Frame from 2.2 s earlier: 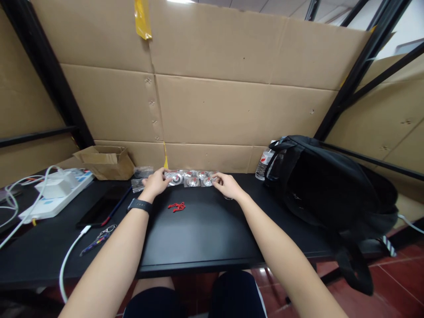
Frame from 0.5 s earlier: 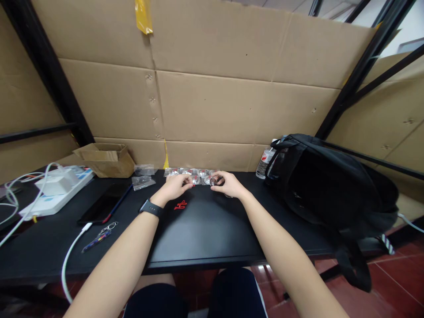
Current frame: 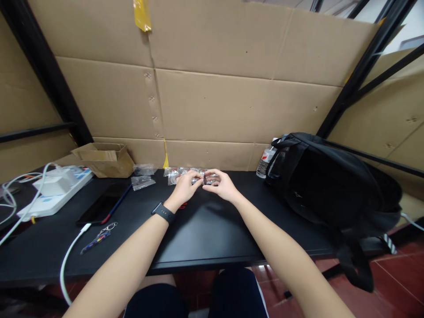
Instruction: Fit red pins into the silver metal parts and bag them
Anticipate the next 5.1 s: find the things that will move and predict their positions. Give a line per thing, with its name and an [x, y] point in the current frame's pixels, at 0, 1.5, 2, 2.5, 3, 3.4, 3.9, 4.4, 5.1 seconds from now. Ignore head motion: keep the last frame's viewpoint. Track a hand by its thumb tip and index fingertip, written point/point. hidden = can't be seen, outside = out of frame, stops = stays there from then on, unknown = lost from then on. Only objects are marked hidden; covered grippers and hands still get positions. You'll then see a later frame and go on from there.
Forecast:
silver metal disc: [205, 179] [204, 179] [208, 191] [213, 193] stops
silver metal disc: hidden hidden hidden [228, 192] [228, 187] [219, 180] [206, 177] stops
red pin: [201, 179] [202, 179] [209, 188] [215, 190] stops
red pin: [180, 205] [180, 205] [180, 205] [183, 204] [193, 187] [196, 184] [202, 180] stops
red pin: [184, 203] [184, 203] [184, 203] [185, 204] [191, 191] [185, 195] stops
left hand: [202, 181]/[204, 180] [201, 176]/[202, 178] [201, 188]/[203, 186] [183, 203]/[183, 203] [195, 186]/[192, 187] [196, 186]/[194, 185] [203, 179]/[204, 179] [202, 178]/[202, 179] [201, 179]/[202, 183]
right hand: [204, 188]/[205, 176] [204, 181]/[205, 184] [209, 185]/[210, 188] [228, 199]/[226, 190] [229, 193]/[225, 185] [217, 187]/[214, 178] [205, 184]/[206, 173] [204, 183]/[206, 175] [203, 186]/[205, 177]

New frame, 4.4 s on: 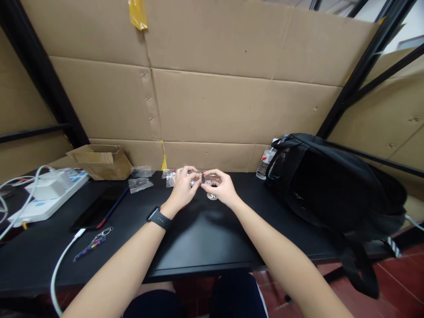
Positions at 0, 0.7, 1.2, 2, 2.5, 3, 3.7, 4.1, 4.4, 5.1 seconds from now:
silver metal disc: [203, 179] [202, 181] [201, 180] [201, 184] [199, 200] stops
red pin: [201, 180] [199, 180] [199, 179] [202, 182] [201, 194] [199, 196] [199, 196] [199, 196] [199, 196] hidden
small clear plastic bag: [140, 185] [140, 185] [140, 185] [140, 185] [140, 185] [140, 185] [140, 185] [140, 185] [144, 184] [201, 191]
left hand: [200, 180]/[201, 181] [200, 182]/[201, 185] [200, 180]/[201, 182] [204, 187]/[205, 182] [202, 197]/[202, 196] [186, 200]/[187, 199] [186, 193]/[186, 194] [164, 183]/[164, 176] [145, 189]/[145, 187] [203, 196]/[202, 197]
right hand: [202, 186]/[205, 177] [202, 189]/[203, 180] [201, 187]/[205, 180] [205, 183]/[206, 185] [212, 184]/[212, 184] [229, 202]/[226, 194] [230, 200]/[224, 192] [226, 199]/[222, 190] [222, 196]/[219, 190] [214, 197]/[211, 197]

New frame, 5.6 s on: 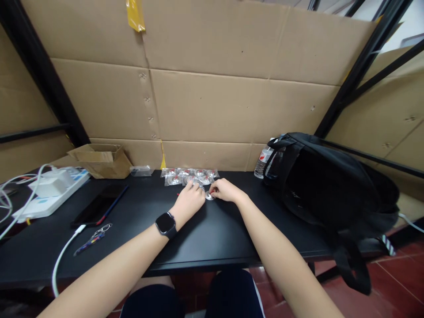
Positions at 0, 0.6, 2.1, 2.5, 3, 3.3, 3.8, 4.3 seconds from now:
silver metal disc: [209, 196] [212, 195] [206, 181] [212, 180] [213, 183] [211, 186] [216, 184] [213, 189]
red pin: [211, 192] hidden hidden hidden [216, 182] [213, 186] [218, 183] [215, 188]
left hand: [202, 195]/[201, 197] [201, 192]/[201, 195] [202, 183]/[204, 182] [201, 195]/[197, 196] [205, 197]/[200, 200] [204, 199]/[204, 196] [202, 207]/[209, 200] [201, 210]/[209, 202]
right hand: [214, 195]/[210, 195] [216, 193]/[215, 195] [207, 185]/[204, 174] [208, 185]/[207, 175] [209, 191]/[206, 180] [209, 193]/[206, 185] [214, 194]/[211, 185] [210, 199]/[212, 193]

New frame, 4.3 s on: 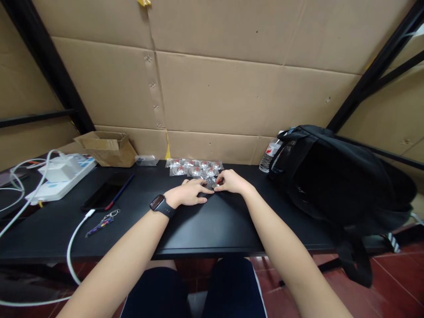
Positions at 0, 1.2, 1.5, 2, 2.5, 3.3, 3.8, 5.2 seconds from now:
small clear plastic bag: [209, 185] [208, 181] [209, 184] [205, 185] [205, 188] [207, 179] [207, 182] [208, 171]
left hand: [206, 201]/[214, 194] [207, 196]/[213, 187] [206, 196]/[211, 194] [192, 189]/[200, 184] [197, 193]/[203, 183] [200, 179]/[201, 172] [204, 187]/[205, 182] [161, 161]/[159, 153]
right hand: [215, 191]/[217, 185] [212, 180]/[213, 175] [212, 181]/[213, 173] [206, 180]/[205, 173] [210, 185]/[210, 183] [214, 179]/[213, 174] [212, 189]/[208, 182] [217, 178]/[214, 175]

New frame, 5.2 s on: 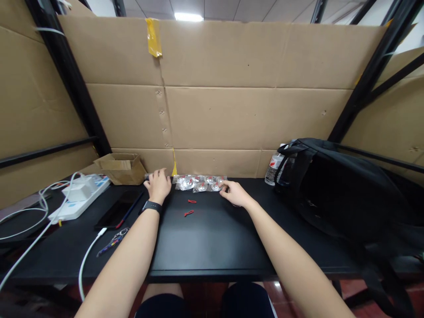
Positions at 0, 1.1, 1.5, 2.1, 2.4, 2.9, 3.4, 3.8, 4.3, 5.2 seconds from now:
silver metal disc: hidden [235, 194] [236, 194] [225, 185] [212, 186] [210, 185] [208, 187] [209, 186] [207, 191] [237, 191]
red pin: [191, 201] [191, 201] [194, 203] [192, 184] [202, 186] [206, 186] [207, 187] [207, 186] [211, 190] hidden
small clear plastic bag: [152, 177] [205, 193] [209, 198] stops
left hand: [169, 179]/[167, 171] [197, 184]/[197, 181] [191, 203]/[199, 194] [194, 184]/[195, 185] [202, 184]/[203, 184] [207, 186]/[208, 187] [206, 187]/[208, 188] [207, 186]/[208, 188] [212, 195]/[214, 187] [195, 210]/[191, 211]
right hand: [222, 193]/[219, 190] [234, 207]/[231, 194] [236, 204]/[232, 197] [221, 193]/[219, 183] [212, 194]/[211, 182] [209, 193]/[211, 181] [208, 193]/[211, 187] [211, 186]/[210, 188] [212, 188]/[213, 191] [238, 199]/[238, 193]

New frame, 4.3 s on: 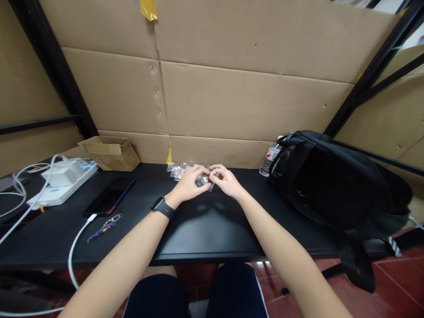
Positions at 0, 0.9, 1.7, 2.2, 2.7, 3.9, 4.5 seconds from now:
silver metal disc: [204, 179] [235, 180] [235, 180] [235, 180] [235, 180] hidden hidden
silver metal disc: hidden [231, 189] [228, 192] [222, 175] [206, 173] [208, 173] [211, 178]
red pin: [209, 178] hidden hidden hidden [239, 178] hidden hidden
red pin: hidden [190, 198] [203, 179] [203, 175] [201, 174] [206, 174] [211, 178]
left hand: [209, 183]/[211, 175] [190, 198]/[187, 199] [205, 180]/[204, 181] [203, 174]/[204, 176] [201, 173]/[205, 173] [205, 172]/[207, 171] [213, 182]/[213, 183]
right hand: [210, 176]/[210, 180] [234, 188]/[234, 183] [231, 199]/[227, 189] [217, 184]/[216, 172] [205, 182]/[207, 170] [210, 173]/[210, 177] [214, 175]/[214, 177]

